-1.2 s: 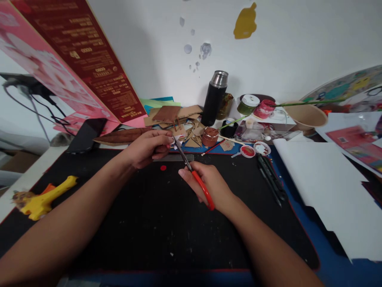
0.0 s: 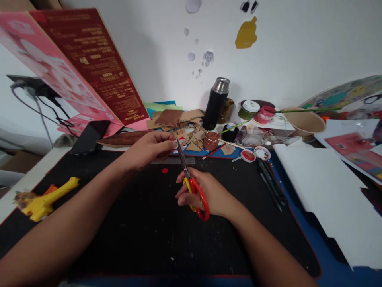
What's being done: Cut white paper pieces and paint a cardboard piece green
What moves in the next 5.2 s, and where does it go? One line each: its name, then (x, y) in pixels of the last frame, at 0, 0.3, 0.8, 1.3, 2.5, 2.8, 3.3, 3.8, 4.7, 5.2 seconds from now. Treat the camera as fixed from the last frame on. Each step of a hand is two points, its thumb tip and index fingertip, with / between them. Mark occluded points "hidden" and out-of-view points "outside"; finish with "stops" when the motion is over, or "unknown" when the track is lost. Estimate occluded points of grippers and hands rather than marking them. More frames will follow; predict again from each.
right hand: (171, 204)/(179, 184) (173, 196)/(180, 184) (177, 180)/(184, 184) (178, 177)/(186, 184) (181, 173)/(188, 181) (181, 174)/(188, 181) (181, 174)/(188, 182) (180, 175)/(188, 183) (173, 194)/(182, 183) (174, 205)/(180, 183)

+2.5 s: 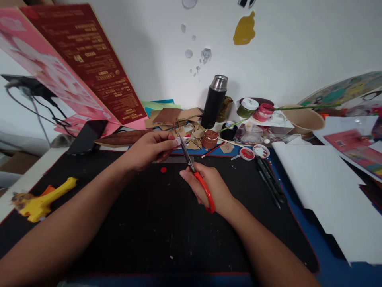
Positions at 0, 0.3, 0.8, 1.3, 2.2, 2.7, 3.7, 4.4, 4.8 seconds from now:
white and red paper scrap: (182, 140) (182, 141) (180, 142) (178, 144) (177, 144) (177, 145) (181, 149) stops
left hand: (180, 143)/(172, 150) (180, 143)/(170, 149) (180, 145)/(168, 148) (176, 145)/(169, 146) (175, 144)/(168, 146) (175, 144)/(168, 147) (179, 148)/(169, 152) stops
right hand: (179, 172)/(186, 180) (179, 172)/(186, 180) (179, 173)/(186, 181) (178, 174)/(186, 182) (171, 193)/(180, 182) (172, 204)/(178, 182) (175, 178)/(182, 182) stops

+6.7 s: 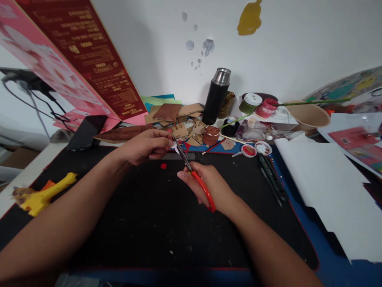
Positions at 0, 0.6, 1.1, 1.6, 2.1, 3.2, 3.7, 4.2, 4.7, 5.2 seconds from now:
scissors with red and yellow handles: (192, 171) (190, 171) (198, 164) (202, 162) (205, 160) (195, 166) (193, 168) stops
white and red paper scrap: (179, 147) (174, 161) stops
small red paper circle with white back: hidden (172, 145) (178, 150) (188, 161) (192, 157) (173, 136) (176, 140) (176, 143) stops
left hand: (176, 146)/(166, 148) (174, 147)/(164, 147) (183, 153)/(173, 154) (192, 163)/(182, 165) (196, 160)/(188, 162) (175, 137)/(169, 138) (180, 142)/(173, 142) (180, 146)/(173, 146) stops
right hand: (177, 172)/(185, 181) (176, 175)/(188, 183) (181, 164)/(186, 171) (184, 161)/(189, 166) (188, 157)/(193, 162) (185, 174)/(179, 167) (179, 169)/(181, 174) (178, 170)/(183, 179) stops

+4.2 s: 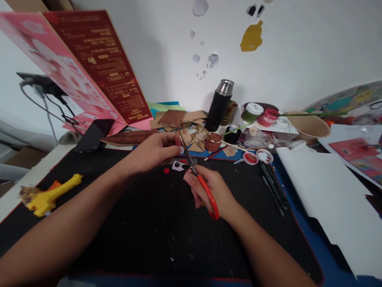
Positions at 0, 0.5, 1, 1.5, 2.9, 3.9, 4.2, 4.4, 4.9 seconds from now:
scissors with red and yellow handles: (196, 175) (196, 175) (197, 175) (196, 175) (196, 175) (196, 175) (200, 171) (208, 165) (215, 163)
small red paper circle with white back: (181, 149) (182, 149) (181, 149) (180, 148) (179, 148) (180, 148) (184, 146) (189, 146) (198, 161)
left hand: (185, 152)/(178, 151) (184, 152)/(178, 152) (185, 152)/(178, 153) (184, 150)/(177, 150) (181, 151)/(175, 150) (181, 150)/(176, 151) (186, 146)/(179, 148) (188, 147)/(183, 150) (190, 166)/(196, 166)
right hand: (182, 175)/(187, 184) (182, 175)/(188, 185) (182, 175)/(188, 185) (182, 175)/(188, 185) (182, 177)/(187, 184) (181, 177)/(187, 184) (184, 171)/(189, 178) (194, 161)/(195, 170) (201, 157)/(200, 166)

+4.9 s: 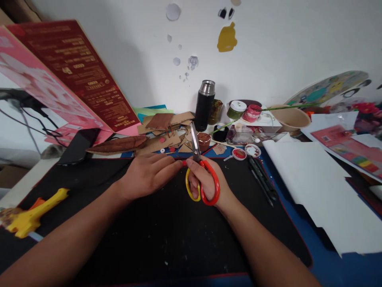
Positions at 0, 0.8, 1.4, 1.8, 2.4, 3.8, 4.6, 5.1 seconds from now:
scissors with red and yellow handles: (199, 163) (199, 163) (192, 166) (181, 168) (225, 182) (221, 183) stops
small red paper circle with white back: (184, 163) (184, 161) (168, 143) (141, 123) (188, 177) (147, 157) (152, 161) (156, 171)
left hand: (176, 168)/(182, 167) (183, 166)/(185, 160) (170, 147)/(171, 142) (143, 128)/(145, 124) (186, 181)/(189, 178) (149, 160)/(149, 157) (154, 164)/(154, 162) (156, 175)/(156, 174)
right hand: (185, 158)/(187, 167) (184, 159)/(187, 166) (178, 165)/(181, 171) (171, 172)/(178, 177) (222, 186)/(225, 181) (178, 167)/(178, 165) (175, 169)/(177, 171) (177, 167)/(178, 170)

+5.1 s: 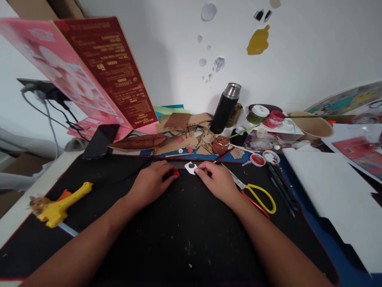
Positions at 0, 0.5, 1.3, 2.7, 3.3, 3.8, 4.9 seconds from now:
white and red paper scrap: (191, 167) (190, 170) (189, 171) (201, 150) (204, 146) stops
small red paper circle: (177, 175) (176, 175) hidden hidden hidden hidden (185, 179)
small red paper circle with white back: (175, 171) (176, 171) hidden (167, 161) (181, 180) (184, 178) (181, 170)
left hand: (175, 175)/(175, 174) (175, 176)/(175, 175) (174, 174)/(173, 174) (170, 163)/(167, 164) (182, 180)/(183, 183) (183, 177)/(183, 179) (182, 174)/(184, 173)
right hand: (196, 169)/(197, 172) (196, 171)/(196, 173) (195, 173)/(195, 175) (204, 147)/(204, 155) (196, 158)/(193, 162) (190, 168)/(188, 171) (189, 170)/(188, 174)

